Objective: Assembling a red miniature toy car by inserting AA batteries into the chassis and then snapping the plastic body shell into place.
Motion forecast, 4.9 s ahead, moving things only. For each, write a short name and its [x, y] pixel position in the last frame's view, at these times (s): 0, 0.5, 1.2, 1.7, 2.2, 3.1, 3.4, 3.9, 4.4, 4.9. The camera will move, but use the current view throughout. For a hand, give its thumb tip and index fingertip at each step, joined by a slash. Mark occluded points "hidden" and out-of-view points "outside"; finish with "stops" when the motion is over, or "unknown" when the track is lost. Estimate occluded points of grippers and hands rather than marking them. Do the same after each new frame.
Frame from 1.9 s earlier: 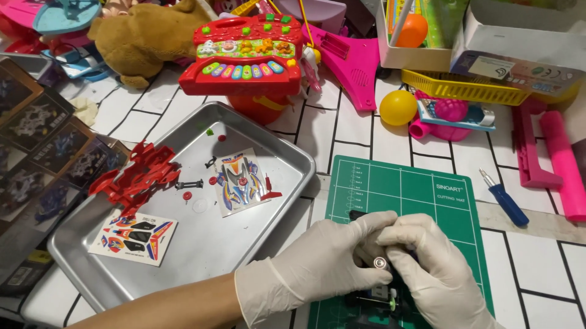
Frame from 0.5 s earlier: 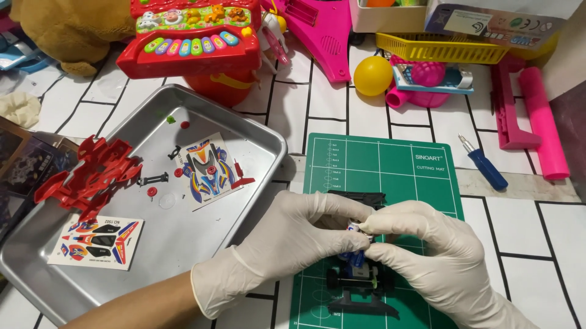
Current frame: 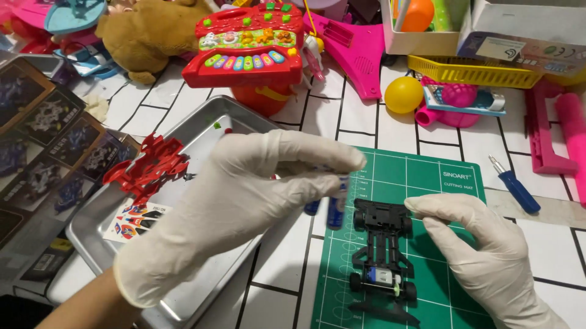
pair of blue and white AA batteries: [329, 199] [203, 280] [214, 277] stops
black battery holder clip: [187, 176] [187, 176] [200, 174] [283, 198] [397, 231] [380, 239] [379, 238] [380, 241] [381, 243] [384, 247]
left hand: [339, 184]/[351, 163] [211, 262]/[220, 266] [202, 186]/[208, 159] [230, 176]/[235, 158] [389, 223]/[389, 212] [374, 261]/[397, 215] [373, 263]/[393, 222] [371, 261]/[381, 238] [371, 262]/[377, 240] [372, 261]/[380, 245]
right hand: [427, 217]/[416, 207] [412, 232]/[395, 222] [412, 236]/[398, 226] [421, 229]/[409, 220] [400, 256]/[404, 238] [399, 243]/[387, 241] [394, 244]/[388, 248] [399, 240]/[385, 240] [404, 245]/[390, 243] [401, 262]/[390, 250]

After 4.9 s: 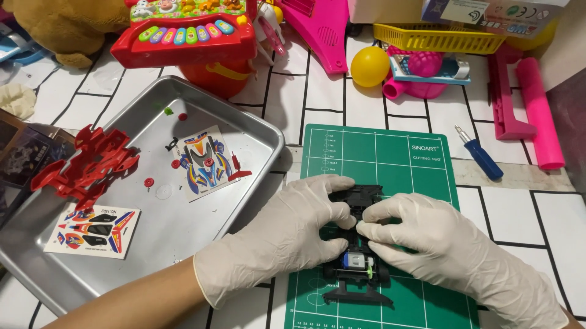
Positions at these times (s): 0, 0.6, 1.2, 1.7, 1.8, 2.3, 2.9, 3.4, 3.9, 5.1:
red car body shell: [87, 167] [87, 167] [87, 167] [87, 167] [87, 167] [87, 167] [87, 167] [92, 164] [97, 162] [122, 176]
small black body latch: [171, 144] [171, 144] [171, 144] [171, 144] [171, 144] [171, 144] [176, 148] [164, 160] stops
left hand: [342, 245]/[349, 228] [344, 245]/[354, 209] [351, 244]/[345, 226] [305, 168]/[305, 152] [248, 154]/[261, 139] [154, 190]/[174, 164] [168, 153]/[184, 134] [149, 165]/[154, 143] [102, 171]/[87, 130] [126, 166]/[121, 145]
right hand: [371, 243]/[359, 232] [392, 215]/[377, 208] [377, 236]/[362, 226] [383, 235]/[364, 225] [383, 235]/[365, 224] [378, 236]/[361, 226] [383, 232]/[365, 221] stops

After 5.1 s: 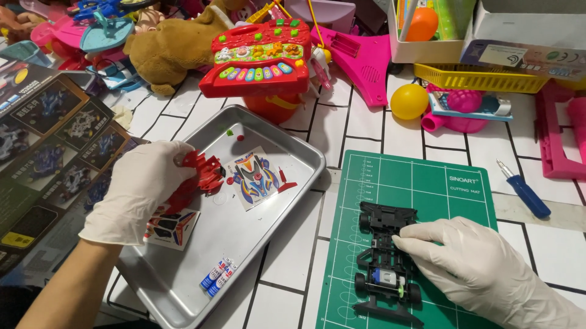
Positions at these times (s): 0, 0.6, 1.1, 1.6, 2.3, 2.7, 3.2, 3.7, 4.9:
black toy car chassis: [387, 260] [387, 260] [387, 260] [387, 260] [387, 251] [384, 253] [387, 239] [387, 237] [389, 245]
red car body shell: [194, 177] [346, 187] [423, 227] [413, 248] [432, 221] [394, 253] [393, 243] [387, 235] [389, 239]
left hand: [195, 171]/[192, 154] [315, 192]/[325, 147] [389, 221]/[382, 213] [397, 251]/[388, 245] [374, 228]/[367, 174] [378, 226]/[365, 196] [374, 224]/[370, 194] [360, 222]/[384, 191] [383, 247]/[395, 197]
right hand: [413, 251]/[396, 238] [446, 237]/[431, 198] [462, 249]/[399, 215] [456, 285]/[395, 225] [468, 254]/[436, 196] [422, 307]/[401, 234] [438, 311]/[406, 230] [432, 303]/[407, 225] [412, 236]/[418, 198]

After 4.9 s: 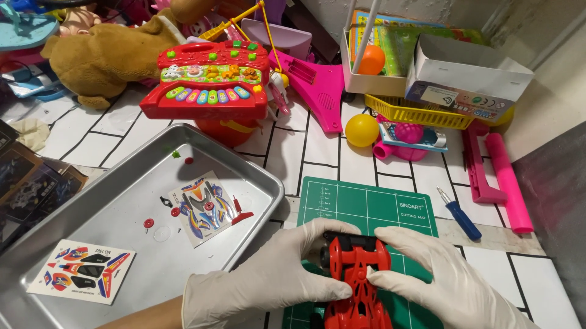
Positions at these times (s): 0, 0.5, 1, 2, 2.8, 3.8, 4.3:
red car body shell: [357, 287] [354, 289] [352, 276] [350, 278] [349, 274] [347, 271] [351, 266]
left hand: [350, 293]/[358, 235] [348, 295]/[358, 238] [343, 279]/[339, 218] outside/[338, 216] outside/[338, 220] outside/[335, 216] [352, 303]/[350, 199]
right hand: [374, 272]/[376, 230] [379, 279]/[379, 234] [376, 322]/[366, 258] [371, 317]/[362, 254] [368, 312]/[356, 264] [363, 305]/[352, 274] [365, 308]/[353, 275]

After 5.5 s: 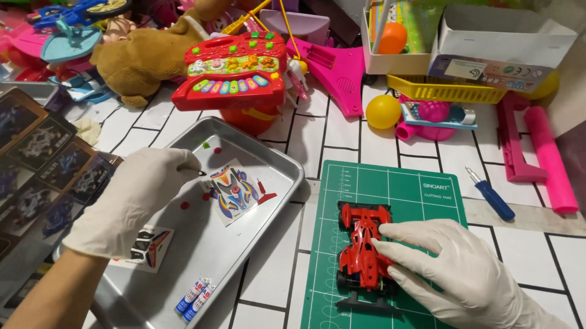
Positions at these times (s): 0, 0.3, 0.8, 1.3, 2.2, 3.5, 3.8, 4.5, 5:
small black body latch: [201, 173] [248, 196] [376, 258] hidden hidden hidden hidden hidden hidden
left hand: [192, 170]/[199, 172] [341, 259]/[344, 247] [373, 269]/[373, 257] [374, 264]/[374, 205] [371, 267]/[371, 216] [368, 267]/[371, 214] [367, 266]/[371, 214] [372, 269]/[371, 215] [318, 199]/[331, 181]
right hand: [391, 265]/[379, 242] [387, 269]/[383, 241] [379, 262]/[383, 244] [377, 261]/[368, 248] [373, 299]/[358, 280] [389, 296]/[365, 279] [384, 287]/[365, 282] [392, 284]/[387, 273] [408, 272]/[385, 241]

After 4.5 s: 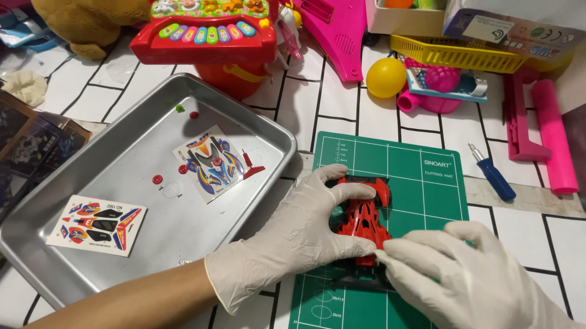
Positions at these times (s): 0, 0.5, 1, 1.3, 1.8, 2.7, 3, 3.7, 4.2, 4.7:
small red plastic fin: [253, 170] [253, 170] [253, 170] [251, 168] [347, 226] [378, 243] [377, 242] [372, 216] [376, 213] [376, 213]
left hand: [372, 256]/[372, 196] [318, 181]/[334, 159] [242, 152]/[262, 152] [240, 166]/[257, 175] [325, 234]/[345, 223] [363, 237]/[381, 232] [359, 259]/[376, 238] [342, 242]/[375, 214] stops
right hand: [392, 272]/[388, 261] [406, 256]/[385, 225] [400, 253]/[378, 231] [404, 249]/[389, 228] [405, 257]/[396, 227] [385, 268]/[370, 245] [375, 268]/[367, 251] [358, 256]/[359, 242] [368, 255]/[366, 245] [369, 245]/[365, 241]

